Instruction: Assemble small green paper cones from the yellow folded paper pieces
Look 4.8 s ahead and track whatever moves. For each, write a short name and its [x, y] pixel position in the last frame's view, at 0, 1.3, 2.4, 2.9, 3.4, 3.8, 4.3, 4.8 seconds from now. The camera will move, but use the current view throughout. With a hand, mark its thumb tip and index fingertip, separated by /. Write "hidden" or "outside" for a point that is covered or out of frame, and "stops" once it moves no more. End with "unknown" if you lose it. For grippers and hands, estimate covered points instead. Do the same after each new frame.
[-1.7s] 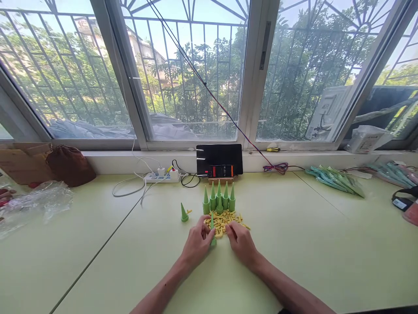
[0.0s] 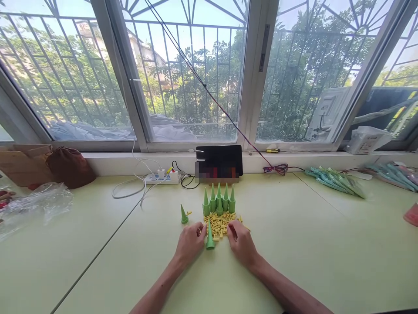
left hand: [206, 225]/[202, 239] [205, 221]/[201, 234] [215, 235]/[216, 238] [216, 236]/[218, 240] [215, 233]/[217, 238] [215, 232]/[217, 240] [212, 229]/[212, 239] [216, 235]/[214, 240]
right hand: [229, 227]/[227, 232] [226, 230]/[224, 237] [221, 236]/[216, 233] [220, 238]/[216, 238] [222, 237]/[219, 239] [221, 237]/[218, 236] [225, 233]/[222, 235] [225, 231]/[223, 233]

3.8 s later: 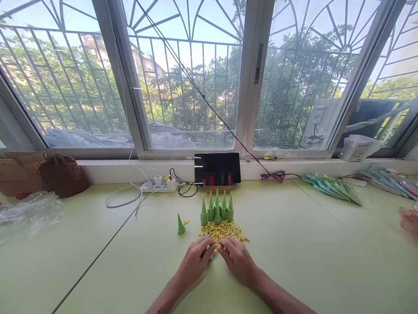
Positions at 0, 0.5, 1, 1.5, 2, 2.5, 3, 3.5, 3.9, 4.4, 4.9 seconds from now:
green plastic cone: [208, 249] [208, 249] [208, 249] [208, 250] [208, 251] [208, 245] [206, 230] [206, 230] [206, 231] stops
left hand: [214, 244]/[215, 252] [211, 240]/[210, 251] [214, 247]/[212, 252] [214, 251]/[212, 254] [214, 255]/[212, 253] [214, 249]/[215, 244] [212, 240]/[209, 231] [211, 240]/[209, 229] [212, 238]/[210, 227] [213, 239]/[212, 231] [214, 240]/[215, 235]

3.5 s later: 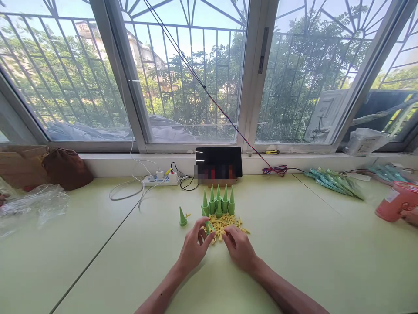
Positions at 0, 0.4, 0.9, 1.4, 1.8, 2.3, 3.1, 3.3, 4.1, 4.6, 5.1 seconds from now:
green plastic cone: [206, 222] [207, 223] [206, 224] [207, 227] [209, 228] [209, 229] [210, 229] [210, 229] [210, 230] [212, 234] [214, 231]
left hand: [212, 231]/[209, 222] [213, 230]/[211, 220] [214, 231]/[213, 224] [215, 232]/[216, 227] [217, 234]/[218, 228] [217, 234]/[218, 229] [217, 234]/[219, 229] [217, 233]/[219, 229] [216, 235]/[219, 228] [216, 234]/[219, 224] [213, 232]/[207, 211]

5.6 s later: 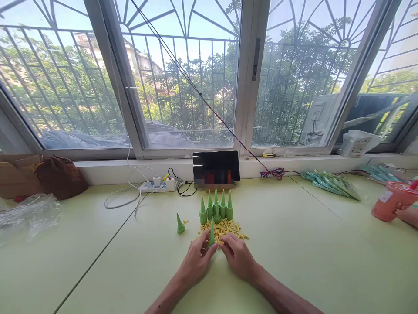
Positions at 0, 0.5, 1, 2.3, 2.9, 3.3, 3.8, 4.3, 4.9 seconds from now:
right hand: [221, 243]/[219, 246] [221, 243]/[218, 247] [221, 242]/[219, 248] [221, 243]/[219, 244] [221, 243]/[218, 245] [221, 242]/[218, 247] [221, 241]/[221, 251] [222, 241]/[224, 254] [221, 241]/[223, 254]

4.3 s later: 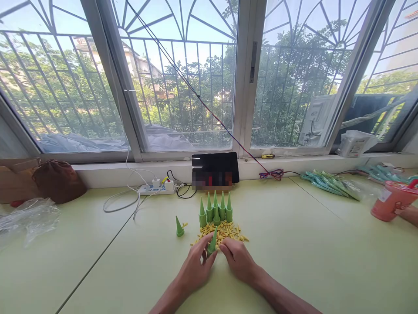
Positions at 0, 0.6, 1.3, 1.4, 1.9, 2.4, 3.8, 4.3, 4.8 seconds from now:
right hand: [222, 244]/[224, 257] [221, 244]/[223, 257] [221, 245]/[219, 244] [222, 245]/[218, 245] [222, 243]/[221, 252] [222, 243]/[220, 249] stops

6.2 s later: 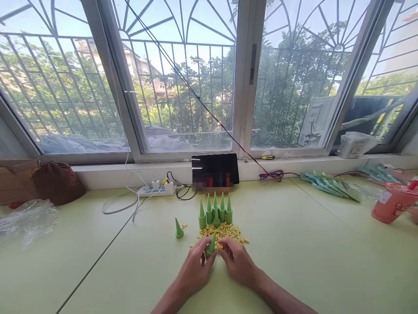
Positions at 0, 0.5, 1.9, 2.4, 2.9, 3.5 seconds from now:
right hand: [220, 250]/[217, 247] [221, 246]/[217, 249] [220, 249]/[216, 249] [220, 247]/[217, 251] [220, 245]/[220, 258] [220, 248]/[217, 252]

